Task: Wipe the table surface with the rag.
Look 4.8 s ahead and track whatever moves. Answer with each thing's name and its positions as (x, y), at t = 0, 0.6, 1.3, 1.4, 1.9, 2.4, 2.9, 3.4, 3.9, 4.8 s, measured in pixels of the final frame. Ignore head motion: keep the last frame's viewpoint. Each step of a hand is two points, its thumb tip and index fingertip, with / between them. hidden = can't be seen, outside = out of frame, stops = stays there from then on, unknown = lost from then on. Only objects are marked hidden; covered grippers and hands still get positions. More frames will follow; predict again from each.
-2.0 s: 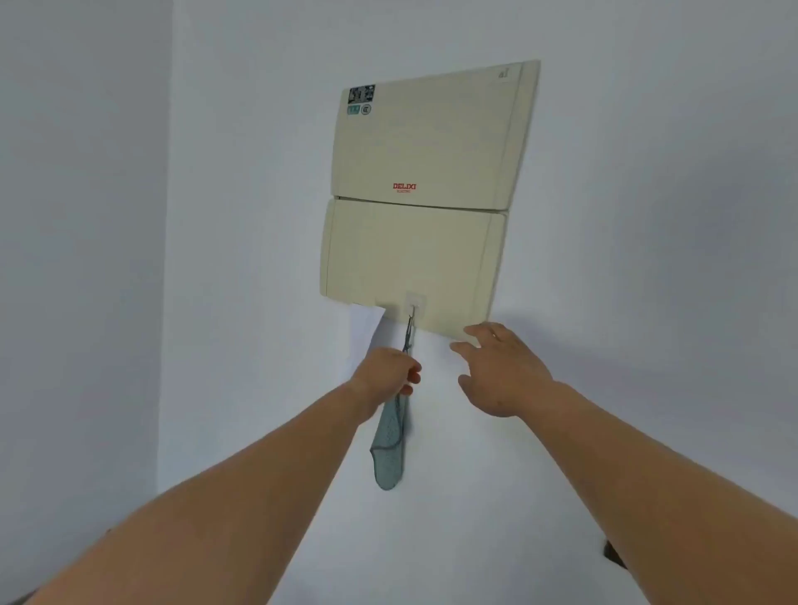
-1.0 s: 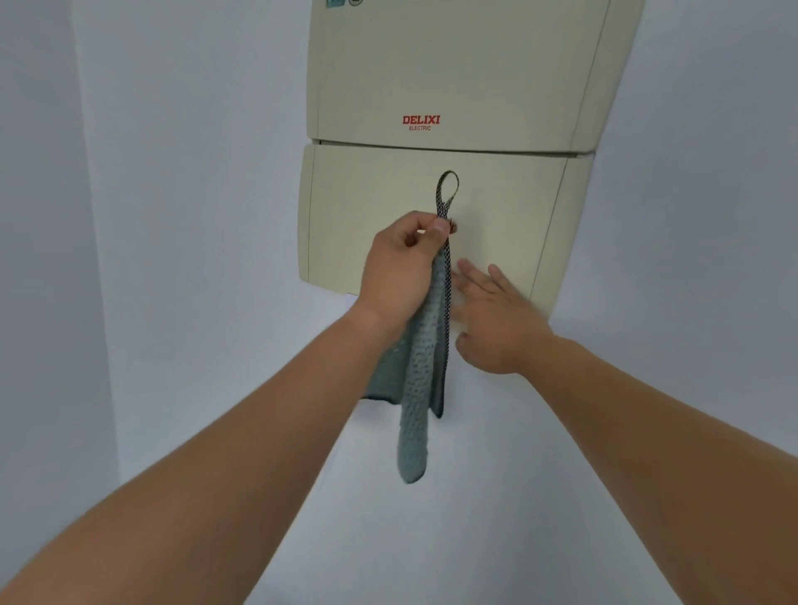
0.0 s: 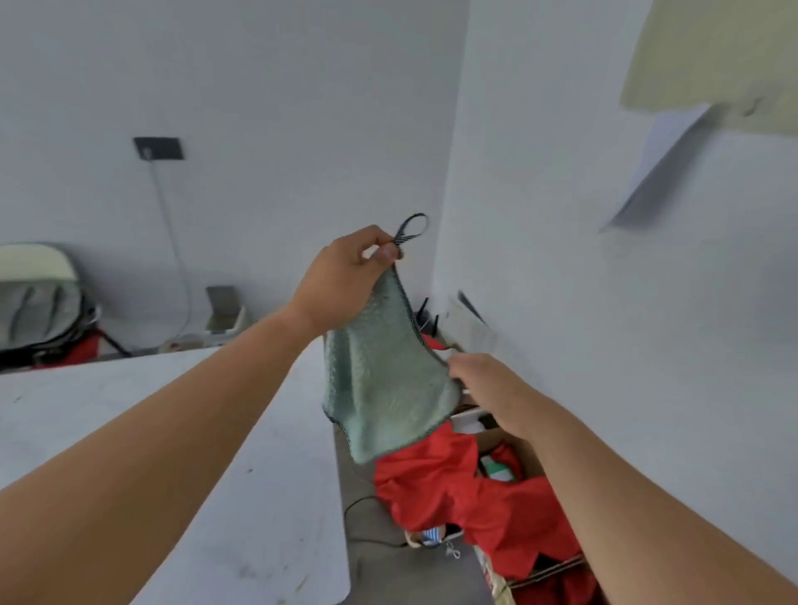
gray-green rag with hanging loop: (384, 374) (139, 578) outside outside (217, 546) outside outside (300, 566) (311, 553) (284, 576)
left hand: (393, 245)/(397, 261) (69, 538)/(98, 538) outside outside (157, 558)/(174, 551) (245, 572)/(290, 568) outside outside outside/(240, 604) outside/(236, 603)
right hand: (442, 377)/(438, 386) (205, 514)/(203, 517) outside/(222, 581) outside/(240, 596) (249, 528)/(242, 544) (266, 571)/(271, 558) outside (297, 598)/(301, 575) (283, 581)/(286, 542) (265, 601)/(259, 570)

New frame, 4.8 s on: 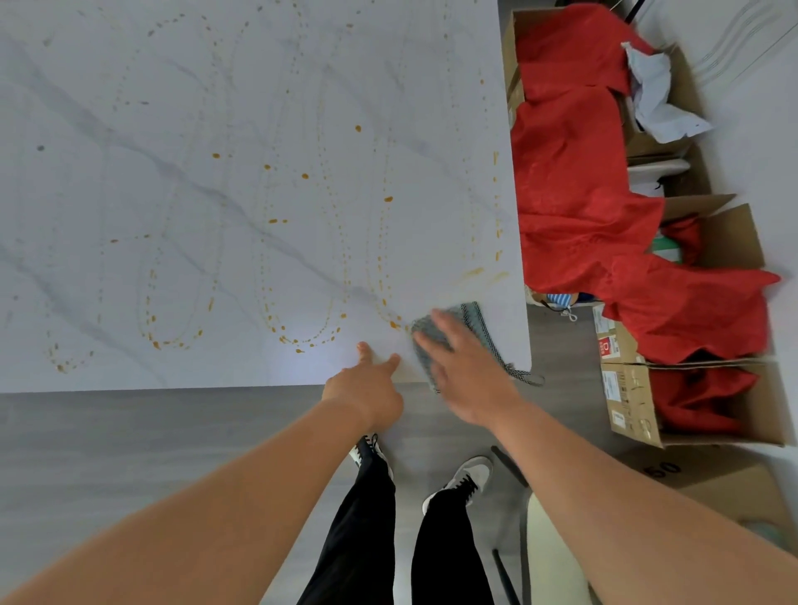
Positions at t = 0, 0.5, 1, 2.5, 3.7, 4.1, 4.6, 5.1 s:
gray-green rag with hanging loop: (456, 339) (516, 307) (471, 299) (362, 338) (410, 268) (467, 254) (493, 266) (481, 299)
left hand: (388, 394)/(396, 351) (357, 400)/(373, 352) (352, 403)/(372, 354) (305, 361)/(223, 349) (308, 362)/(223, 349) (331, 339)/(312, 326) (413, 308)/(401, 288) (426, 295)/(412, 232)
right hand: (434, 360)/(422, 325) (500, 305)/(495, 290) (462, 294)/(464, 291) (351, 354)/(342, 347) (395, 278)/(390, 263) (457, 262)/(445, 254) (494, 285)/(472, 278) (481, 316)/(454, 315)

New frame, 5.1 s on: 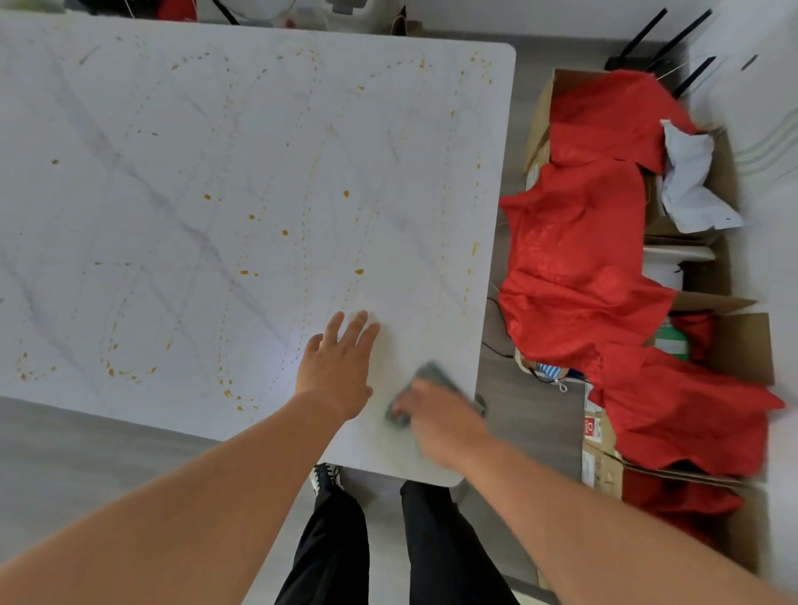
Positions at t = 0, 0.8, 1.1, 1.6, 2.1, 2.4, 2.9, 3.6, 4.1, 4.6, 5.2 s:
gray-green rag with hanging loop: (426, 394) (468, 277) (436, 356) (436, 311) (434, 276) (385, 326) (394, 309) (468, 231) (460, 237) (450, 236) (475, 161)
left hand: (371, 380)/(369, 315) (358, 375)/(374, 312) (357, 371)/(372, 311) (368, 374)/(371, 309) (352, 325)/(363, 320) (332, 278)/(325, 297) (334, 268)/(350, 269) (387, 253)/(392, 215) (393, 252)/(409, 191) (395, 251)/(412, 191) (391, 230)/(412, 182)
right hand: (422, 413)/(396, 406) (465, 284)/(453, 273) (439, 376)/(417, 378) (436, 325)/(415, 320) (428, 284)/(413, 278) (374, 350)/(355, 346) (389, 329)/(370, 329) (462, 246)/(446, 231) (456, 257)/(436, 246) (452, 253)/(430, 249) (469, 166)/(456, 163)

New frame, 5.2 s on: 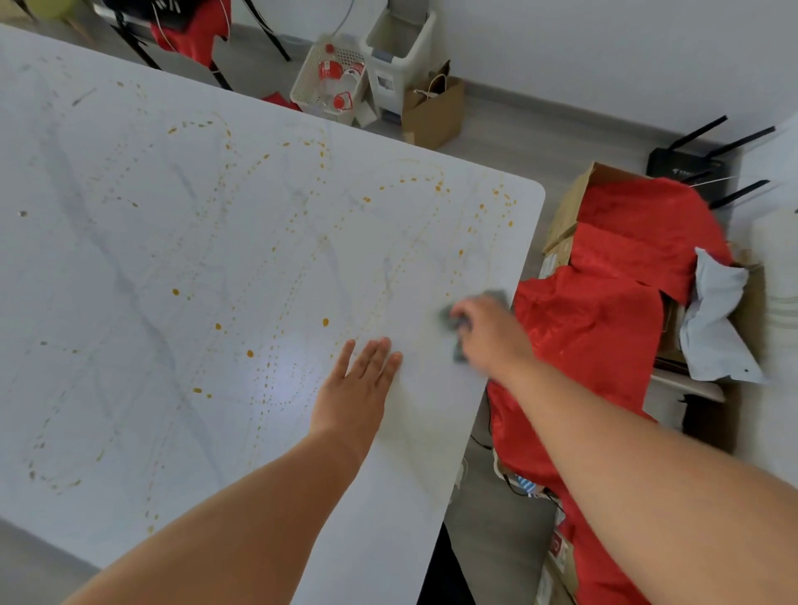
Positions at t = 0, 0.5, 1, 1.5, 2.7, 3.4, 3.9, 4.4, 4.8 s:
gray-green rag with hanging loop: (474, 321) (491, 293) (481, 278) (475, 279) (492, 201) (489, 177) (453, 167) (419, 244) (400, 277)
left hand: (362, 392)/(395, 344) (368, 399)/(384, 336) (383, 357)/(388, 298) (396, 338)/(409, 269) (388, 332)/(410, 268) (390, 333)/(409, 267) (385, 336)/(408, 268) (389, 338)/(400, 278) (282, 354)/(295, 355)
right hand: (466, 325)/(453, 316) (481, 296)/(471, 281) (479, 279)/(475, 264) (465, 290)/(452, 281) (481, 205)/(472, 199) (488, 174)/(482, 165) (447, 173)/(441, 163) (415, 250)/(404, 243) (396, 285)/(385, 272)

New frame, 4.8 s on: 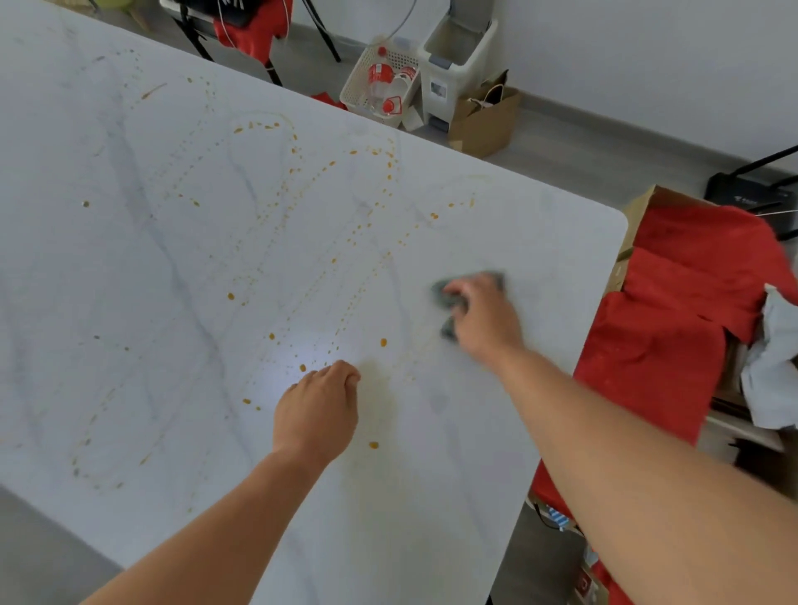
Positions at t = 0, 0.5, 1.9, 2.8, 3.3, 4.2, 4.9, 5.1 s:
gray-green rag with hanging loop: (466, 299) (401, 401) (307, 510) (302, 529) (313, 505) (205, 548) (355, 435) (256, 503)
left hand: (344, 374)/(354, 375) (270, 424)/(285, 415) (204, 486)/(266, 445) (214, 491)/(268, 448) (141, 476)/(169, 466) (99, 493)/(118, 513) (169, 448)/(190, 466) (193, 426)/(210, 439)
right hand: (462, 308)/(449, 293) (397, 423)/(378, 404) (305, 543)/(280, 517) (294, 552)/(276, 523) (299, 517)/(303, 485) (193, 570)/(180, 534) (335, 442)/(351, 416) (253, 522)/(229, 505)

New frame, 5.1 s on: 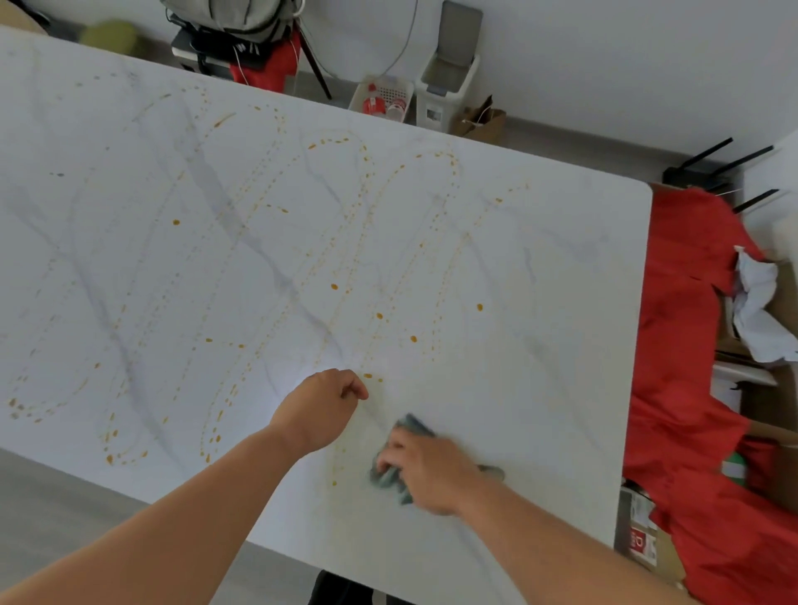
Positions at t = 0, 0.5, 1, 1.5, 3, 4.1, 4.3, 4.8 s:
gray-green rag with hanging loop: (404, 458) (467, 332) (513, 299) (491, 287) (513, 219) (534, 189) (467, 186) (474, 167)
left hand: (347, 390)/(365, 399) (384, 358)/(396, 361) (381, 329)/(398, 332) (369, 328)/(364, 289) (355, 296)/(385, 240) (381, 218)/(416, 179) stops
right hand: (404, 476)/(380, 463) (463, 352)/(454, 349) (513, 296)/(516, 284) (490, 295)/(485, 287) (509, 220)/(515, 207) (532, 201)/(538, 172) (478, 193)/(468, 176) (483, 176)/(473, 152)

